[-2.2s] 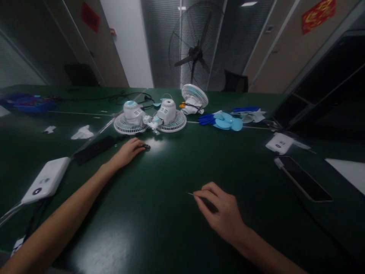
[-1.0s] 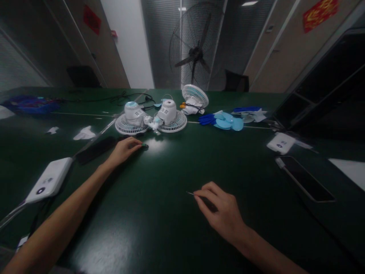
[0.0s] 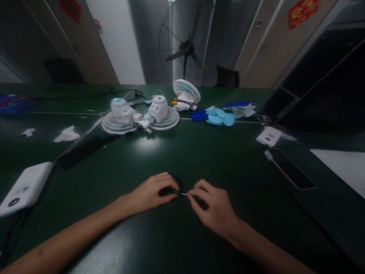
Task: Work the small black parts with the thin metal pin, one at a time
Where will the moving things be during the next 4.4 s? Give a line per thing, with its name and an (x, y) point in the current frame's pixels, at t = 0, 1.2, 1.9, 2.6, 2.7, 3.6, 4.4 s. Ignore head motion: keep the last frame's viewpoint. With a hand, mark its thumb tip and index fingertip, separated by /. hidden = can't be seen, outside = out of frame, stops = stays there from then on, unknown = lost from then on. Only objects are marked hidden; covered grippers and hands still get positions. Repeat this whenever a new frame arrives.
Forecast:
small black plastic part: (175, 193) (154, 159) (139, 148) (139, 146) (140, 147) (166, 172) (177, 194)
tiny green circuit board: (176, 193) (163, 205) (162, 203) (138, 146) (139, 146) (165, 171) (178, 193)
left hand: (175, 197)/(179, 193) (151, 163)/(153, 160) (162, 209)/(164, 206) (137, 147)/(135, 145) (137, 147)/(135, 145) (161, 175)/(166, 176) (176, 196)/(182, 193)

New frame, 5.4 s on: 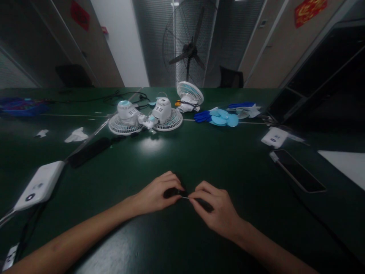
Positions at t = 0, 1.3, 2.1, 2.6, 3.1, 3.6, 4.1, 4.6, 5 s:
small black plastic part: (182, 194) (179, 191) (155, 155) (138, 147) stops
left hand: (181, 199)/(186, 195) (176, 191)/(173, 188) (152, 157)/(154, 154) (136, 152)/(135, 146) (131, 148)/(132, 146) (136, 146)/(136, 141) (133, 142)/(133, 138) (134, 144)/(134, 141) (136, 145)/(137, 141)

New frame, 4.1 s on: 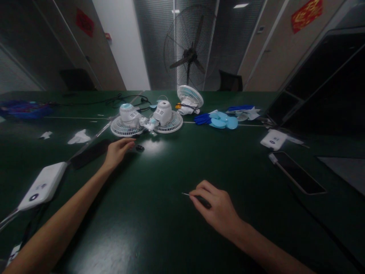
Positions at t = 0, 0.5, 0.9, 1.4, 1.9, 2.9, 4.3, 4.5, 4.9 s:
small black plastic part: (140, 148) (140, 148) (140, 148) (140, 148) (142, 150) (181, 195) (184, 197) (179, 196) (137, 146)
tiny green circuit board: hidden hidden hidden hidden (142, 150) (181, 195) hidden hidden hidden
left hand: (135, 144)/(134, 140) (136, 146)/(135, 142) (137, 146)/(138, 143) (138, 147)/(139, 147) (140, 149)/(140, 147) (181, 202)/(186, 198) (180, 206)/(185, 199) (175, 199)/(182, 199) (136, 148)/(137, 145)

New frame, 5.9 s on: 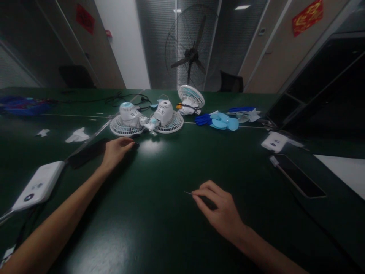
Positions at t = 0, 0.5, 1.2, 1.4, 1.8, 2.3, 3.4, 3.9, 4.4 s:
small black plastic part: (136, 145) (136, 146) (168, 173) (182, 191) (182, 192) (182, 198) (136, 145) stops
left hand: (134, 144)/(133, 142) (136, 144)/(136, 144) (168, 174)/(168, 174) (182, 192)/(185, 190) (181, 197)/(188, 189) (184, 205)/(190, 193) (134, 150)/(134, 142) (128, 151)/(129, 150) (134, 144)/(134, 142)

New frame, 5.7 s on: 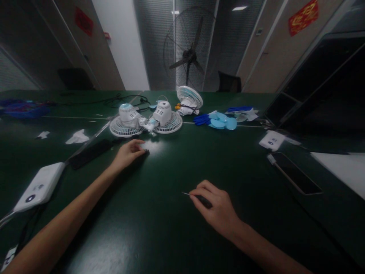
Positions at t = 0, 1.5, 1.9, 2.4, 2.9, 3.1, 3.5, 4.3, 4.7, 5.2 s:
small black plastic part: (145, 152) (183, 198) (183, 198) (170, 178) (135, 145) stops
left hand: (145, 151)/(145, 144) (181, 208)/(192, 192) (181, 206)/(193, 193) (163, 178)/(172, 177) (131, 151)/(131, 144) (128, 152)/(126, 150) (132, 146)/(131, 144) (136, 145)/(133, 146) (136, 146)/(133, 146) (136, 146)/(136, 143)

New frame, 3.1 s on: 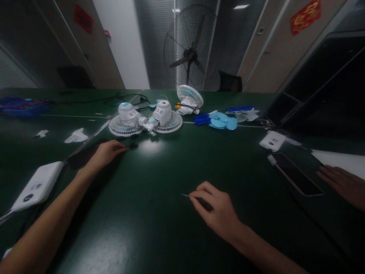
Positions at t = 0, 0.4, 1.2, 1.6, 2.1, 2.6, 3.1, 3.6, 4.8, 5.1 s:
small black plastic part: (133, 145) (133, 145) (134, 146) (134, 147) (135, 147) (135, 147) (141, 151) (179, 186) (177, 191) (178, 194)
tiny green circuit board: hidden hidden hidden hidden hidden hidden hidden (178, 186) (178, 191) (177, 194)
left hand: (128, 152)/(125, 150) (132, 146)/(130, 143) (135, 145)/(132, 145) (135, 146)/(133, 145) (135, 146)/(135, 142) (135, 146)/(136, 145) (140, 153)/(143, 149) (175, 189)/(185, 179) (180, 197)/(188, 178) (181, 203)/(190, 181)

